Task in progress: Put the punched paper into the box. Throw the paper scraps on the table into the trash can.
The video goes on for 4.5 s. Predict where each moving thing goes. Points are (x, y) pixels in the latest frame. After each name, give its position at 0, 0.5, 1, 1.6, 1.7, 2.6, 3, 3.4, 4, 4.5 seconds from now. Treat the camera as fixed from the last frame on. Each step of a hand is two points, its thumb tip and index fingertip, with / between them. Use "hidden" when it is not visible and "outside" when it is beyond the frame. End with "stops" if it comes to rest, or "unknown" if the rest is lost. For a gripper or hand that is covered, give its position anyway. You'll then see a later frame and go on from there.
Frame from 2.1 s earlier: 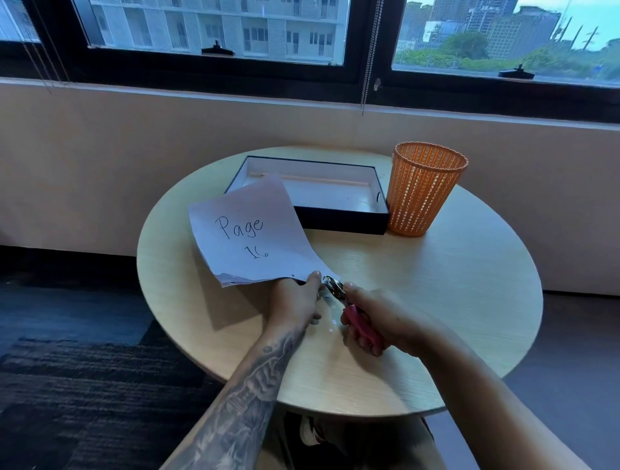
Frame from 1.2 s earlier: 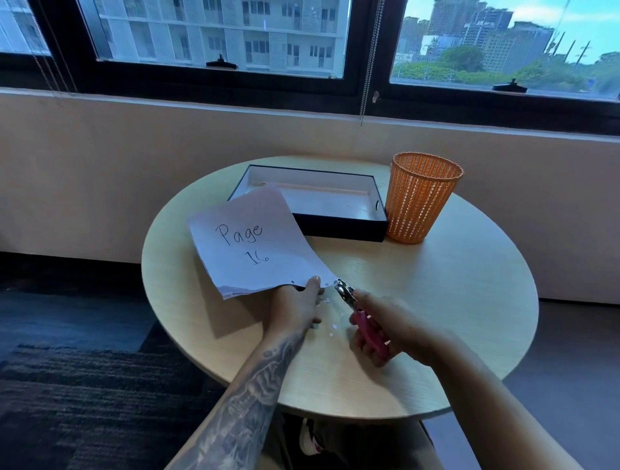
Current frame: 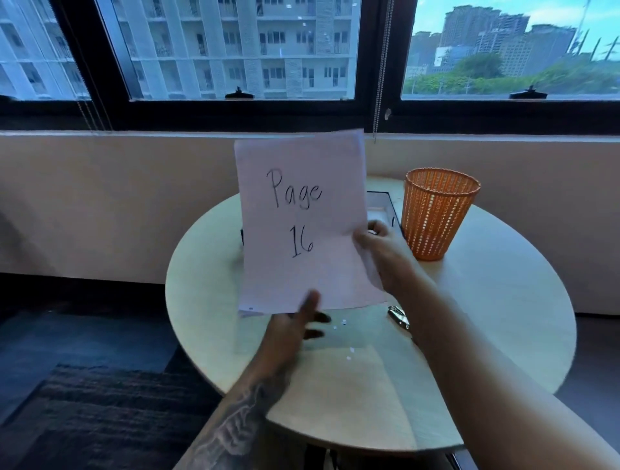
white paper stack marked "Page 16": (304, 223) (333, 193) (342, 216) (330, 206) (331, 220) (330, 213) (326, 186) (323, 220) stops
left hand: (320, 288)/(330, 303) (286, 204)/(290, 197) (303, 219)/(307, 218) (265, 209)/(268, 206) (245, 200)/(256, 204) (274, 229)/(280, 228) (265, 192)/(274, 168) (281, 220)/(284, 220) (294, 216)/(290, 209) (327, 318)/(333, 315)
right hand: (353, 236)/(353, 233) (390, 206)/(386, 203) (380, 231)/(385, 212) (390, 238)/(395, 221) (397, 237)/(399, 219) (391, 232)/(388, 221) (379, 199)/(388, 175) (365, 228)/(363, 227) (351, 239)/(349, 240) (347, 322)/(341, 326)

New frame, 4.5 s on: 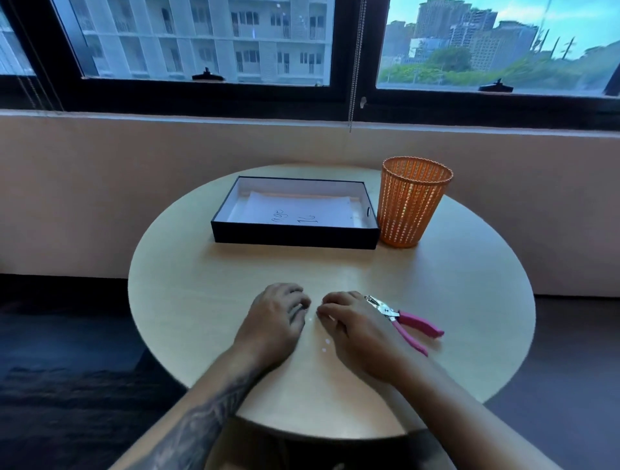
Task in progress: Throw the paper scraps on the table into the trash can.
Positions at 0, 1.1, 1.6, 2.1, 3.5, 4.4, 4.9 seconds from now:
left hand: (303, 311)/(308, 307) (306, 324)/(315, 319) (308, 320)/(312, 314) (307, 321)/(312, 314) (304, 320)/(310, 314) (400, 177)/(404, 170) (401, 181)/(404, 174)
right hand: (323, 314)/(316, 318) (347, 328)/(326, 331) (321, 335)/(320, 324) (344, 329)/(327, 323) (344, 316)/(342, 320) (422, 157)/(420, 162) (424, 162)/(419, 165)

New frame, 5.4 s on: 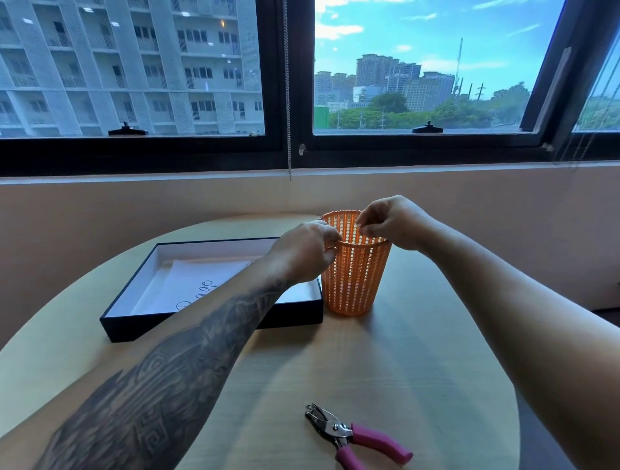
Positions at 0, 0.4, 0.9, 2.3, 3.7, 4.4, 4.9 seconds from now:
left hand: (337, 247)/(342, 235) (337, 247)/(342, 234) (331, 260)/(334, 223) (243, 423)/(249, 412) (244, 423)/(249, 411) (324, 261)/(327, 250) (334, 242)/(341, 235)
right hand: (362, 230)/(359, 225) (360, 229)/(358, 231) (355, 225)/(353, 219) outside (267, 454)/(256, 467) (354, 212)/(354, 216) (354, 227)/(351, 233)

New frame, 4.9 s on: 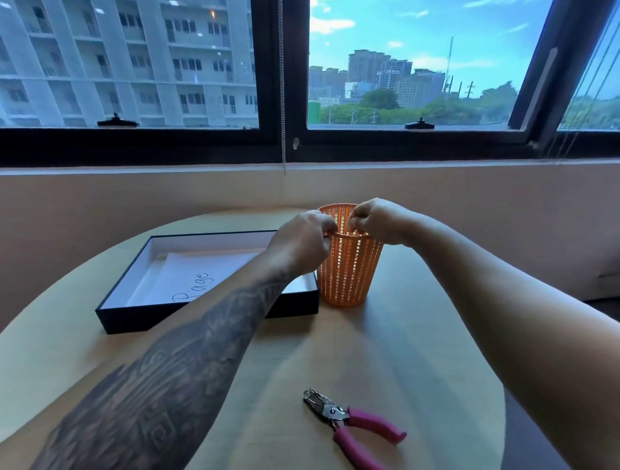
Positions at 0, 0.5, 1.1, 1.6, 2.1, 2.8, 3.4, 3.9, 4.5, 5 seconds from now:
left hand: (331, 233)/(337, 227) (306, 263)/(311, 247) (258, 384)/(265, 381) stops
right hand: (350, 219)/(346, 225) (333, 231)/(330, 226) outside (278, 461)/outside (276, 459)/(254, 469) (264, 467)/outside (257, 453)/(273, 459) (281, 436)/(288, 445) (270, 446)/(282, 464) (277, 434)/(283, 443)

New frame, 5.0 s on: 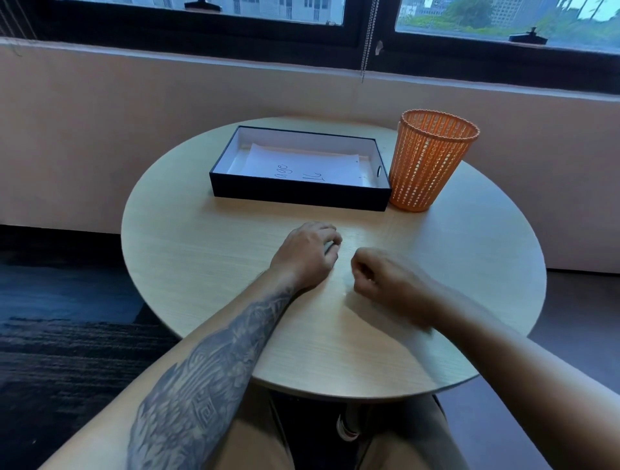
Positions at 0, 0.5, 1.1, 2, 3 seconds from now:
tiny white paper scraps: (344, 292) (344, 292) (348, 266) (356, 225) (437, 121)
left hand: (336, 246)/(340, 245) (336, 274)/(345, 276) (330, 302)/(328, 313) (360, 230)/(354, 230) (428, 118)/(425, 120)
right hand: (356, 275)/(361, 280) (362, 273)/(367, 279) (366, 264)/(370, 271) (402, 223)/(403, 233) (450, 115)/(443, 120)

